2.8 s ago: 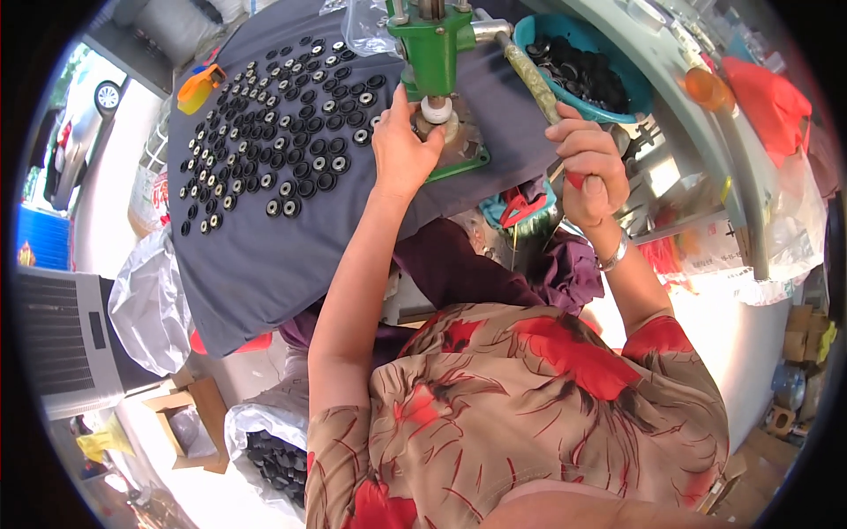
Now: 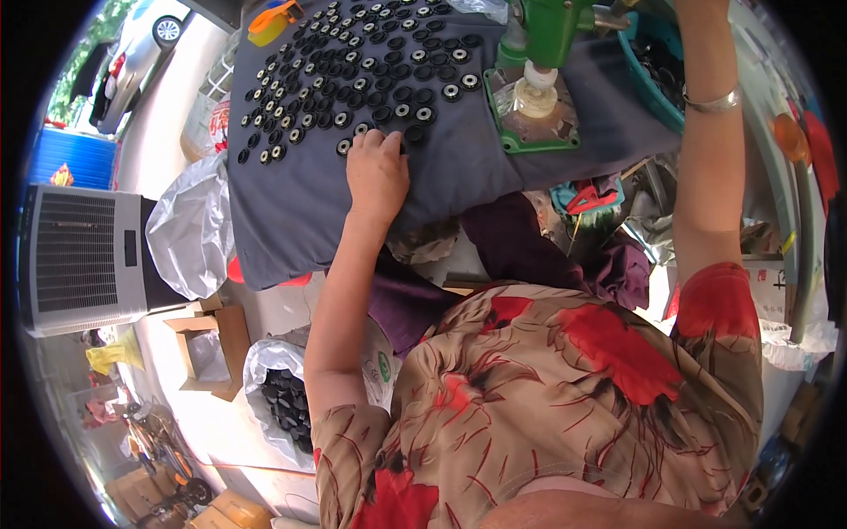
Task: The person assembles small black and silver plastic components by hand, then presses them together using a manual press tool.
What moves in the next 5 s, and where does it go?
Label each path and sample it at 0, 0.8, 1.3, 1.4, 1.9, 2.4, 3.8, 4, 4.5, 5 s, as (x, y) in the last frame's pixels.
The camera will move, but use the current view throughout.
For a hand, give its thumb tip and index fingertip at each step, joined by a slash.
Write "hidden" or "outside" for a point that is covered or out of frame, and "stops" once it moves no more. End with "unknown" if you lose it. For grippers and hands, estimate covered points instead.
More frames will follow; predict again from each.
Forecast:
press lever with red knob: hidden hidden hidden hidden outside outside outside (630, 5) (647, 48) (660, 95)
black cap with silver insert: (364, 151) (364, 151) (365, 149) (361, 153) hidden hidden (504, 98) (523, 93) (513, 93) (522, 91)
left hand: (402, 155)/(399, 142) (385, 182)/(380, 163) (365, 157)/(360, 142) (361, 161)/(355, 146) (353, 171)/(345, 157) (374, 164)/(366, 147) (508, 114)/(486, 67) (528, 105)/(510, 55) (531, 99)/(507, 49) (537, 110)/(510, 51)

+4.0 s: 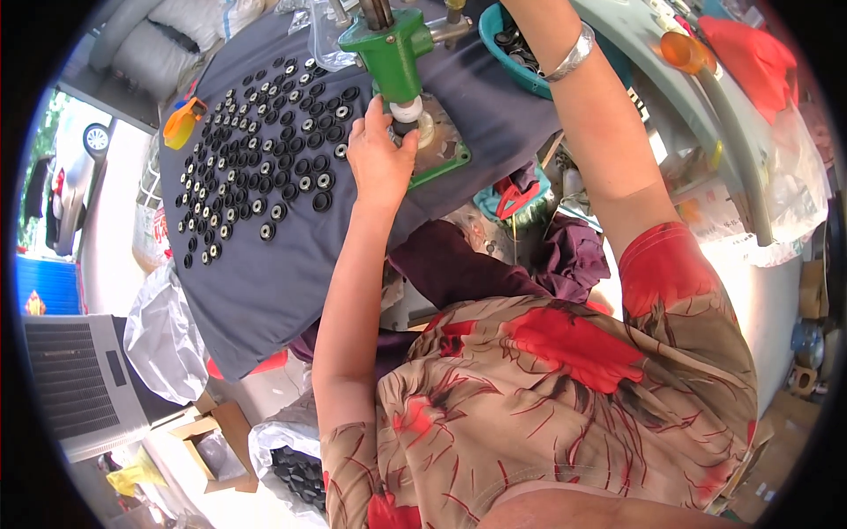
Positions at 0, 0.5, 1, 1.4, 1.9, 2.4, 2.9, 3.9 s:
press lever with red knob: (457, 5) (482, 40) (508, 80) (486, 2) (509, 89) (508, 72) (506, 59) (500, 83)
left hand: (413, 136)/(382, 96) (415, 129)/(379, 91) (423, 137)/(382, 92) (417, 130)/(371, 92) (418, 136)/(376, 94) (415, 127)/(372, 89) (430, 124)/(381, 80) (422, 128)/(363, 86)

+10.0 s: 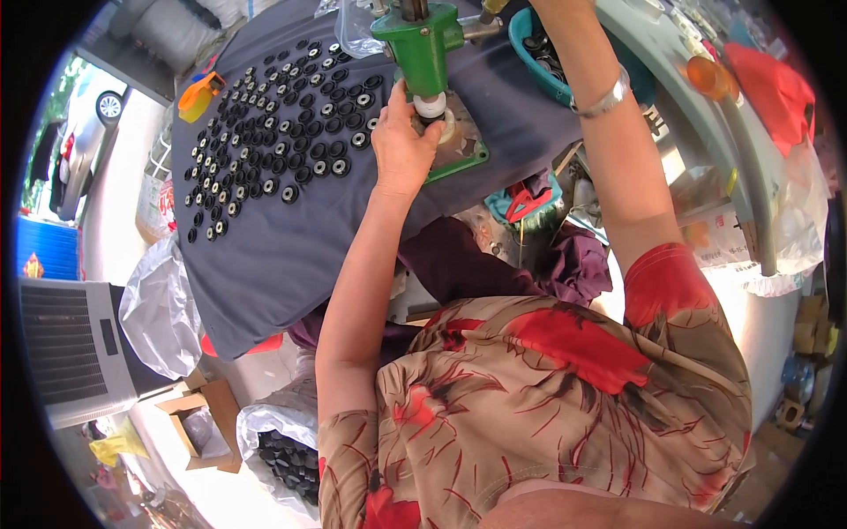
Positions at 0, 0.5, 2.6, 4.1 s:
press lever with red knob: (495, 7) (531, 57) hidden hidden
left hand: (441, 127)/(406, 80) (437, 123)/(399, 79) (259, 252)/(250, 240) (323, 213)/(318, 199)

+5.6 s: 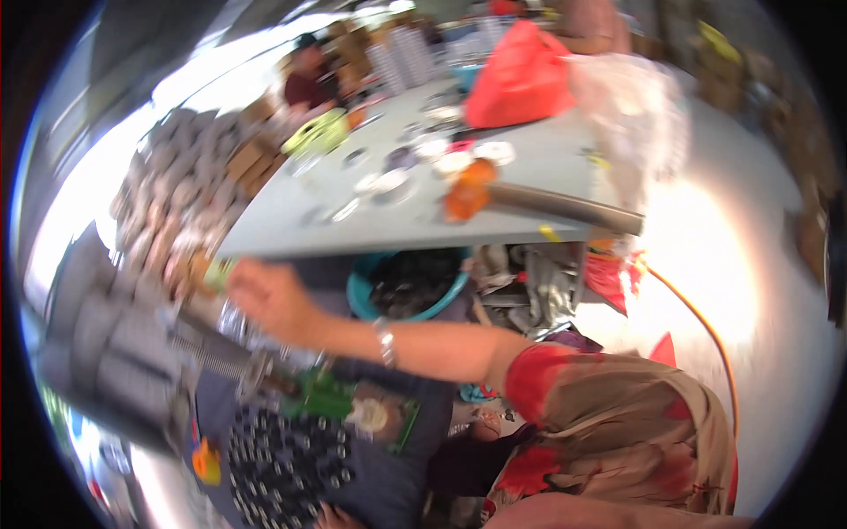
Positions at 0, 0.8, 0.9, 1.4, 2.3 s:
press lever with red knob: hidden hidden hidden (310, 331) (322, 359)
left hand: (337, 508)/(324, 503) (338, 508)/(324, 501) (338, 508)/(324, 501) (336, 490)/(321, 486) (375, 403)/(334, 392)
right hand: (231, 291)/(234, 292) (229, 285)/(235, 286) (230, 285)/(235, 286) (236, 248)/(236, 257) (260, 262)/(261, 280)

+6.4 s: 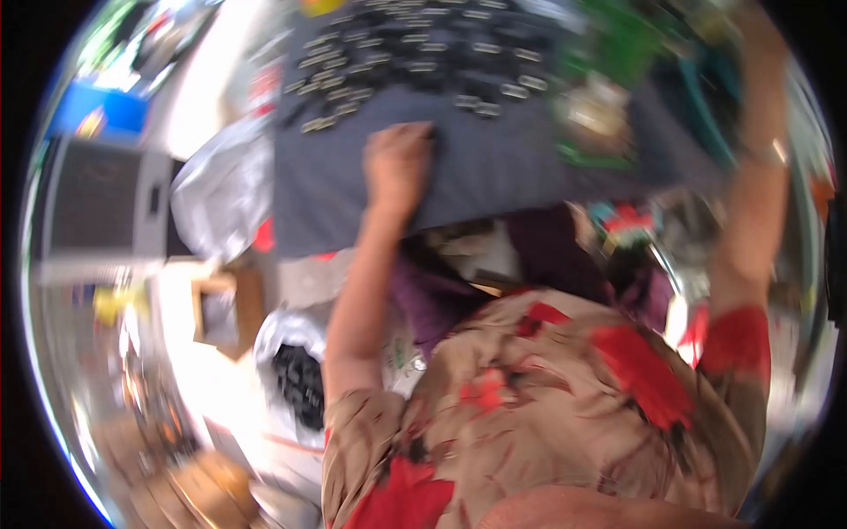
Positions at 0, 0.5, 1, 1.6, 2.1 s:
press lever with red knob: hidden hidden (721, 27) (745, 68) (765, 111)
black cap with silver insert: (429, 134) (433, 133) (438, 132) (591, 109) (591, 109)
left hand: (426, 140)/(428, 127) (446, 140)/(445, 123) (440, 139)/(439, 122) (603, 119)/(593, 64) (605, 117)/(585, 57)

